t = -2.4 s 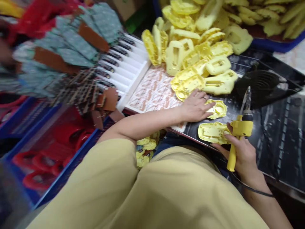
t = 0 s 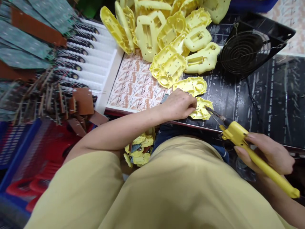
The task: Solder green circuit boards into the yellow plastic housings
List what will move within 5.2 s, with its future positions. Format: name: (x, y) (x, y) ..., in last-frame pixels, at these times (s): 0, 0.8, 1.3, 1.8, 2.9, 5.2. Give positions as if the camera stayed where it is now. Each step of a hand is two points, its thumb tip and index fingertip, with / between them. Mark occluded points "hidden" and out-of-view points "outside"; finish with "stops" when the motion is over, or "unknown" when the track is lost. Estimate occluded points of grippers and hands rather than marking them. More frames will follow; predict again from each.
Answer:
yellow soldering iron: (241, 139) (232, 138) (247, 134) (248, 130) hidden hidden
yellow plastic housing: (199, 109) (199, 109) (199, 109) (199, 109) (194, 112) (189, 118)
green circuit board: (165, 99) (166, 98) (166, 98) (177, 105) (168, 99) (174, 103)
left hand: (191, 107)/(191, 111) (190, 107)/(192, 111) (190, 106)/(192, 110) (186, 94)/(186, 95) (186, 108)/(188, 111) unknown
right hand: (230, 142)/(239, 136) (227, 146)/(227, 145) (238, 139)/(244, 137) (233, 142)/(256, 123) unknown

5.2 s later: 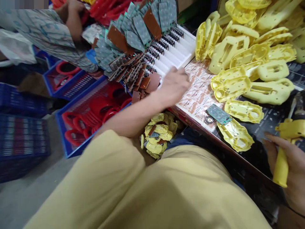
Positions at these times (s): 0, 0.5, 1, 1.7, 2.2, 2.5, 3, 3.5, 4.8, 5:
yellow soldering iron: hidden (267, 108) (286, 139) (269, 139) (298, 129) (302, 128) (298, 130) outside (292, 180) (295, 177)
yellow plastic housing: (244, 111) (241, 109) (249, 126) (247, 127) (251, 128) stops
green circuit board: hidden (150, 76) (207, 111) hidden hidden hidden hidden hidden hidden hidden

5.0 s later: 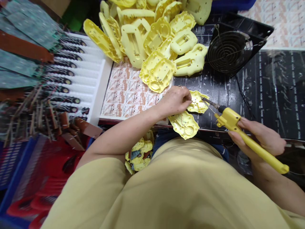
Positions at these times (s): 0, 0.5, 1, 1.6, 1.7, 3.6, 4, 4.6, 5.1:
yellow soldering iron: (234, 125) (230, 122) (231, 121) (244, 120) (242, 117) (242, 102) (237, 103) (218, 95) (197, 94)
yellow plastic housing: hidden hidden hidden hidden hidden (149, 64) (166, 78) (179, 92) (179, 93)
yellow plastic housing: hidden hidden hidden hidden hidden (161, 73) (172, 94) (164, 97) (158, 92)
yellow plastic housing: hidden hidden hidden hidden hidden hidden (175, 109) (154, 118) (149, 113)
left hand: (187, 101)/(189, 103) (186, 100)/(189, 102) (187, 101)/(189, 102) (187, 101)/(189, 103) (186, 101)/(188, 103) (163, 101)/(163, 88) (171, 116)/(177, 96) (160, 108)/(176, 107) (159, 108)/(164, 98)
right hand: (227, 128)/(236, 121) (225, 126)/(230, 126) (224, 128)/(230, 129) (231, 125)/(239, 126) (234, 124)/(246, 119) (222, 114)/(223, 110) (217, 113)/(216, 114) (202, 109)/(200, 105) (189, 110)/(185, 106)

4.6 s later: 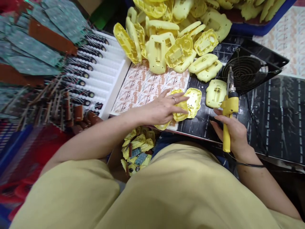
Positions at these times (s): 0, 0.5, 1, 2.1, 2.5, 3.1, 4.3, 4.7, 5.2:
yellow soldering iron: (229, 110) (208, 106) (224, 110) (223, 112) (219, 98) (237, 117) (226, 119) (217, 115) (231, 118)
yellow plastic housing: (216, 94) (216, 94) (216, 94) (216, 94) (214, 97) (221, 116) (205, 126) (201, 123) (205, 121)
yellow plastic housing: (193, 102) (191, 102) (200, 105) (193, 121) (193, 117) (196, 104) (187, 102) (193, 103) (192, 101)
yellow plastic housing: (179, 105) (175, 99) (185, 100) (186, 101) (173, 93) stops
yellow plastic housing: (163, 123) (159, 116) (155, 110) (169, 86) (160, 81) stops
left hand: (171, 114)/(186, 115) (170, 113)/(175, 104) (192, 118)/(198, 106) (183, 104)/(183, 102) (193, 125)/(199, 114) (212, 127)/(208, 107) (190, 124)/(195, 114) (188, 112)/(188, 100) (103, 104)/(99, 108)
right hand: (212, 121)/(212, 117) (198, 119)/(195, 115) (203, 123)/(206, 117) (207, 131)/(207, 124) (211, 111)/(207, 106) (220, 127)/(221, 121) (208, 134)/(214, 125) (203, 129)/(206, 119) (212, 125)/(217, 113)

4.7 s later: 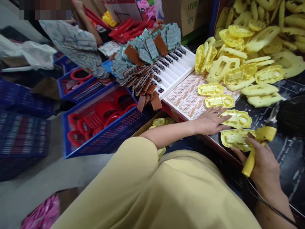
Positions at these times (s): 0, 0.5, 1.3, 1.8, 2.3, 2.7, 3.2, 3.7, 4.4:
yellow soldering iron: (261, 139) (277, 150) (268, 147) (289, 162) outside (294, 193) (289, 188) (279, 182) (289, 184)
yellow plastic housing: (237, 139) (241, 141) (239, 139) (233, 135) (233, 139) (233, 146) (237, 141) stops
brown-backed circuit board: hidden hidden (181, 77) (189, 95) (197, 112) (202, 124) (206, 122) stops
left hand: (226, 126)/(228, 116) (165, 90)/(160, 92) (183, 43)/(175, 58) (227, 130)/(226, 133) (226, 130)/(225, 131) (230, 135)/(225, 135) (230, 134)/(227, 136) (228, 134)/(227, 136) (228, 133)/(226, 135)
right hand: (236, 147)/(247, 136) (247, 149)/(261, 138) (239, 149)/(248, 141) (256, 158)/(259, 156) (300, 201)/outside (283, 195)/outside (280, 189)/(304, 186) (271, 182)/(280, 190) (279, 188)/(290, 189)

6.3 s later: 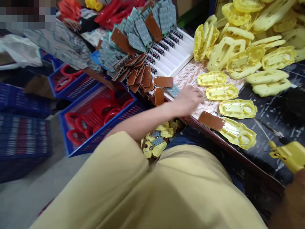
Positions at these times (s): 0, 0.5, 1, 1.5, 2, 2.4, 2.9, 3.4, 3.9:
yellow soldering iron: hidden (298, 139) (293, 128) (287, 115) (282, 116) (285, 116) (288, 116) (255, 98) outside
yellow plastic housing: (238, 109) (238, 109) (238, 109) (238, 109) (238, 109) (238, 109) (238, 109) (233, 108) (242, 120)
green circuit board: (173, 90) (169, 54) (236, 110) (244, 117) (244, 119) (245, 117) (247, 117) (228, 95) hidden
left hand: (197, 104)/(202, 105) (174, 55)/(163, 54) (248, 108)/(241, 101) (217, 116)/(225, 115) (236, 117)/(233, 119) (235, 116)/(235, 117) (236, 111)/(232, 113) (232, 98)/(227, 99) (236, 113)/(235, 116)

